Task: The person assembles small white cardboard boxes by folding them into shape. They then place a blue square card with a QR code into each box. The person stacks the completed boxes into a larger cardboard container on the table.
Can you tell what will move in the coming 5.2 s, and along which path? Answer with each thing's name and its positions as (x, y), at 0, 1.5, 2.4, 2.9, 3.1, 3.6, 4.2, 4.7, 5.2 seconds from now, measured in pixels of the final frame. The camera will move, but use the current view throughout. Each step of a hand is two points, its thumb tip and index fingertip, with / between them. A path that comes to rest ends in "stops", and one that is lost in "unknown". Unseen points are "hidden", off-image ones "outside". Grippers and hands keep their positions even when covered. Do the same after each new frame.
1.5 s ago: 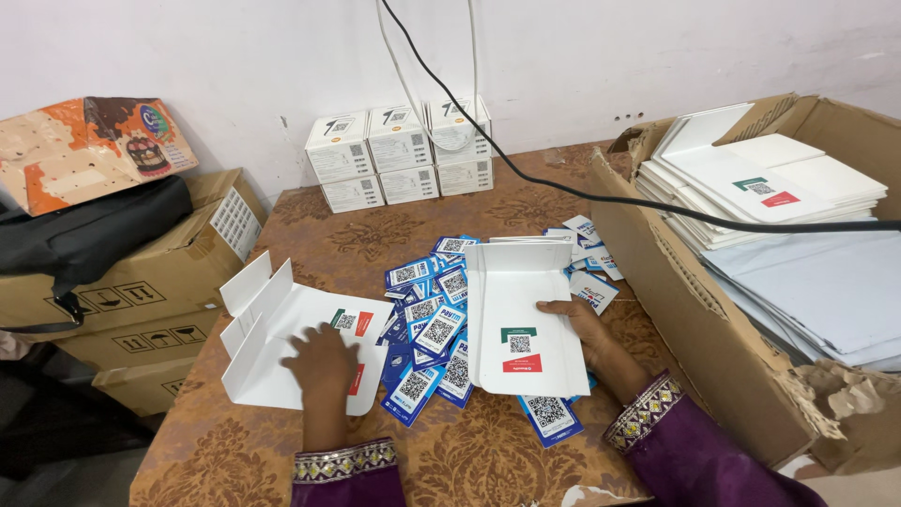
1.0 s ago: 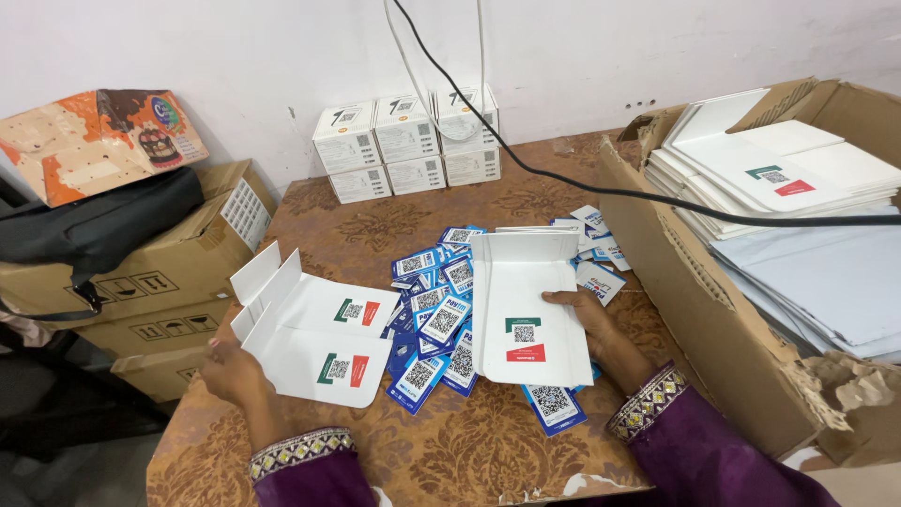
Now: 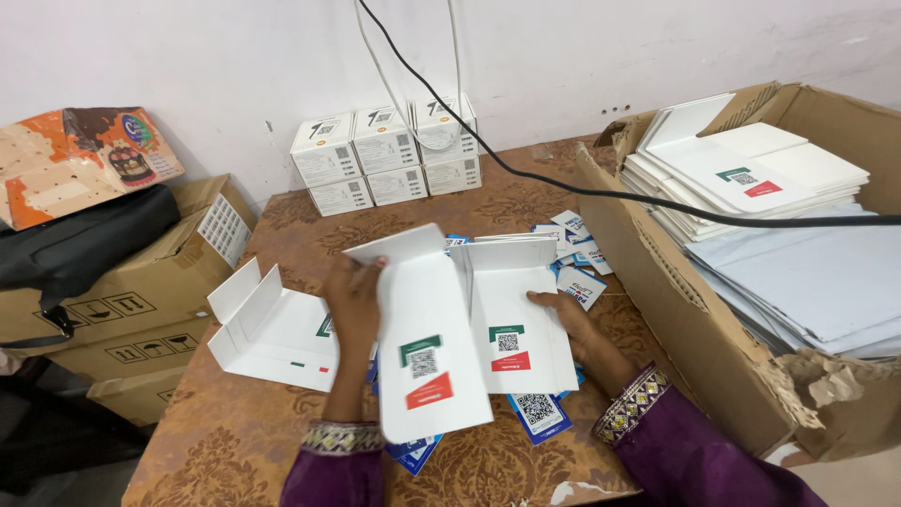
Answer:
white folded QR stand: (422, 335) (503, 328) hidden hidden hidden hidden hidden hidden hidden
white folded QR stand: (293, 327) (320, 319) (465, 349) (505, 338) (502, 336) (502, 335) (502, 335) hidden hidden
white folded QR stand: hidden hidden (291, 333) (291, 333) (291, 333) (298, 332) (282, 331) (462, 351) (492, 340)
left hand: (383, 256)/(370, 267) (268, 321)/(253, 319) (429, 287)/(427, 284) (465, 283)/(449, 271) (357, 275)/(344, 267) (241, 330)/(227, 317) (205, 309)/(201, 305) (420, 278)/(418, 271) (465, 270)/(449, 254)
right hand: (528, 296)/(520, 298) (520, 306)/(519, 296) (528, 289)/(515, 297) (518, 312)/(520, 296) (518, 311)/(519, 297) (517, 309)/(520, 296) (518, 310)/(517, 295) (520, 309)/(519, 297) (514, 315)/(517, 296)

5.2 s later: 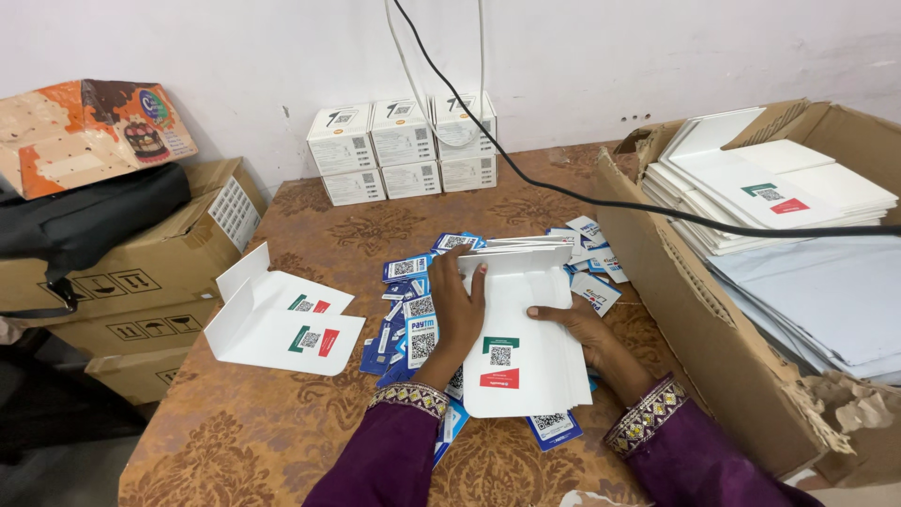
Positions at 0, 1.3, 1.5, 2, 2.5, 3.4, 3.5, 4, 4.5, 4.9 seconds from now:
white folded QR stand: (282, 337) (313, 311) (332, 305) (429, 334) (502, 336) (492, 314) (494, 316) (507, 317) hidden hidden
white folded QR stand: (284, 292) (284, 292) (284, 292) (284, 292) (284, 292) (293, 290) (300, 285) (425, 279) (510, 298) (539, 375)
left hand: (484, 265)/(468, 248) (245, 295)/(237, 299) (267, 273)/(259, 270) (373, 258)/(375, 249) (477, 283)/(459, 270) (249, 290)/(225, 286) (247, 279)/(237, 282) (424, 259)/(426, 256) (478, 283)/(457, 272) (489, 303)/(458, 245)
right hand: (530, 314)/(531, 295) (531, 311)/(532, 293) (533, 309)/(532, 294) (534, 309)/(533, 293) (528, 312)/(534, 296) (528, 308)/(531, 296) (529, 309)/(534, 296) (532, 308)/(531, 298) (531, 311)/(535, 294) (540, 312)/(545, 276)

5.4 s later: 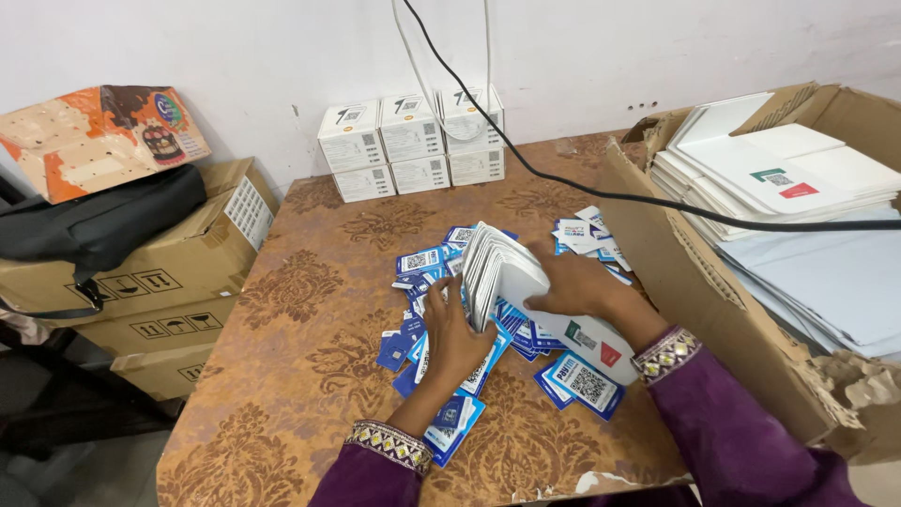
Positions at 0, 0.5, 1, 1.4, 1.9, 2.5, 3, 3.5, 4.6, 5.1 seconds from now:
stack of white folded QR stands: (528, 296) (509, 274) (510, 257) (588, 225) (858, 198) outside (896, 109) outside (891, 111) outside
white folded QR stand: (563, 321) (509, 248) (528, 194) hidden outside outside outside outside outside outside
left hand: (490, 321)/(455, 270) (488, 323)/(467, 287) (493, 310)/(467, 278) (517, 267)/(458, 219) (716, 288)/(664, 236) (900, 181)/(849, 158) (841, 230)/(793, 166) (824, 241)/(764, 168) (789, 244)/(723, 178) (780, 237)/(705, 167)
right hand: (530, 309)/(528, 253) (568, 344)/(569, 276) (569, 331)/(573, 284) (615, 320)/(628, 269) (810, 287)/(810, 286) outside (874, 195)/outside (873, 217)/(895, 157) (865, 214)/outside (865, 215)/(880, 180)

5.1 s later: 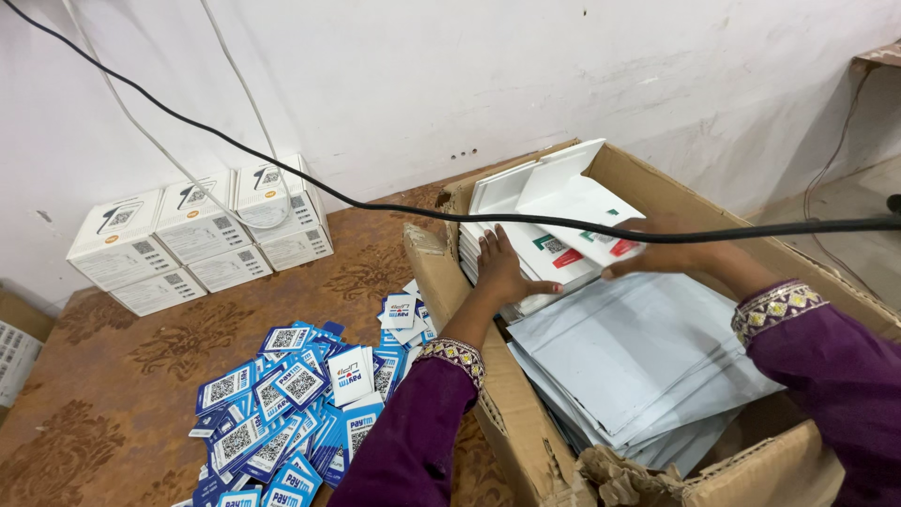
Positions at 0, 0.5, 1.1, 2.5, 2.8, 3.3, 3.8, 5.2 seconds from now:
white folded QR stand: (584, 211) (536, 233) (536, 230) hidden hidden hidden hidden hidden
white folded QR stand: hidden hidden hidden hidden hidden hidden (593, 203) (571, 234)
left hand: (562, 294)/(496, 228) (549, 297)/(495, 230) (571, 302)/(516, 233) (566, 306)/(500, 223) (567, 309)/(504, 225) (568, 307)/(507, 230) unknown
right hand: (609, 280)/(621, 236) (572, 297)/(579, 253) (588, 283)/(585, 250) (567, 285)/(582, 248) (604, 289)/(589, 251) (589, 280)/(587, 253) (608, 261)/(642, 229) (601, 306)/(590, 284)

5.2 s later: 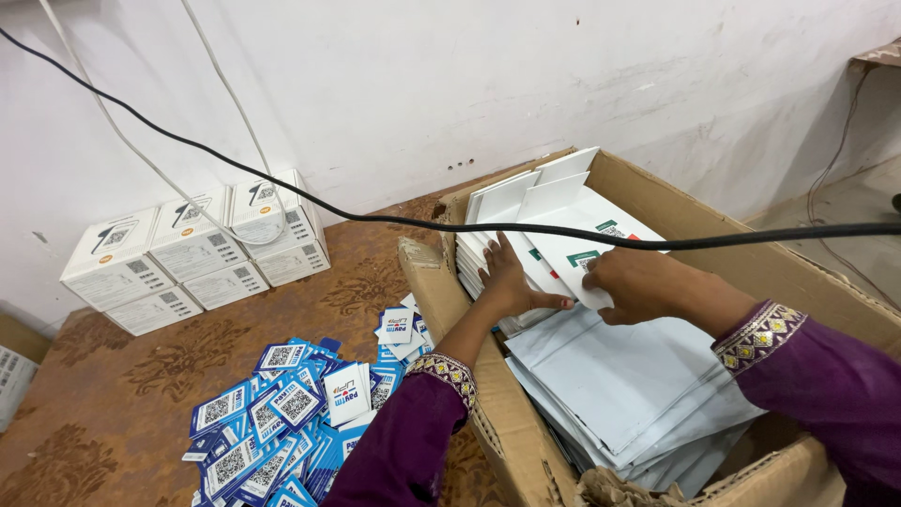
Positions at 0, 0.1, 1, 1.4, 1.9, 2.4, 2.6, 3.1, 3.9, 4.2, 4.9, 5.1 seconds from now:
white folded QR stand: (570, 242) (565, 242) (536, 235) (537, 236) hidden hidden hidden hidden hidden hidden hidden hidden
left hand: (569, 310)/(498, 233) (568, 316)/(500, 233) (567, 313)/(504, 240) (569, 310)/(505, 240) (570, 314)/(506, 247) (569, 312)/(506, 243) (571, 310)/(506, 244) (572, 309)/(517, 241) (566, 304)/(496, 238) (568, 315)/(500, 242) (580, 296)/(518, 239) (582, 303)/(524, 242)
right hand: (603, 316)/(591, 293) (596, 315)/(582, 292) (574, 296)/(560, 276) (608, 263)/(640, 240) (603, 283)/(619, 248) (597, 268)/(617, 239) (606, 262)/(619, 229) (612, 251)/(621, 214) (566, 302)/(576, 262) (577, 276)/(585, 246) (602, 286)/(589, 255) (613, 284)/(586, 239)

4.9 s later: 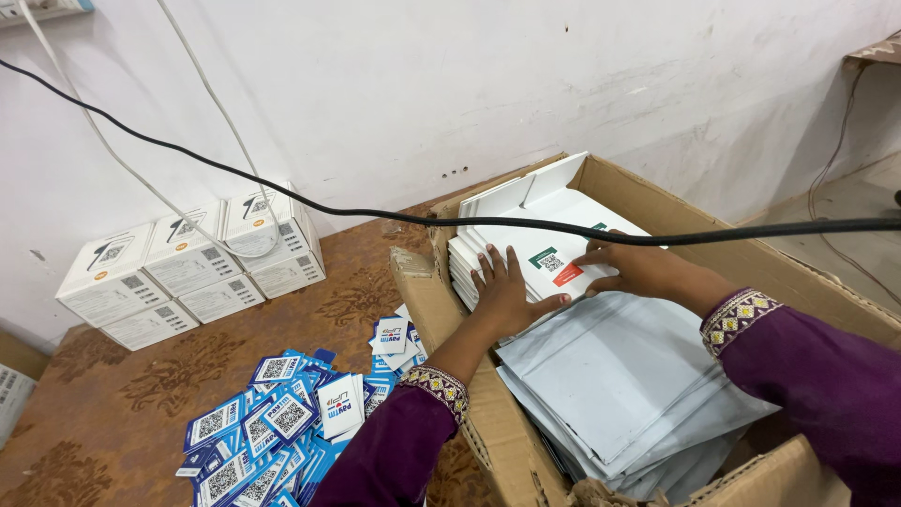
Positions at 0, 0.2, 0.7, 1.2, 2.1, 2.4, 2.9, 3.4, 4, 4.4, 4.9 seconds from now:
blue Paytm QR card: hidden hidden hidden hidden outside outside outside (326, 493) (324, 464) (312, 476) (273, 501)
left hand: (570, 306)/(508, 250) (571, 312)/(513, 253) (569, 310)/(520, 254) (568, 310)/(518, 253) outside/(421, 488) outside (304, 478)/(294, 450) (291, 473)/(284, 442) (313, 496)/(328, 474) (319, 498)/(319, 470) (288, 501)/(291, 468)
right hand: (591, 295)/(578, 264) (602, 294)/(575, 248) (635, 270)/(612, 252) (628, 261)/(615, 248) outside/(515, 488) outside outside/(333, 464) (338, 466)/(359, 423) (359, 461)/(366, 410) (349, 444)/(349, 425) (355, 485)/(363, 423)

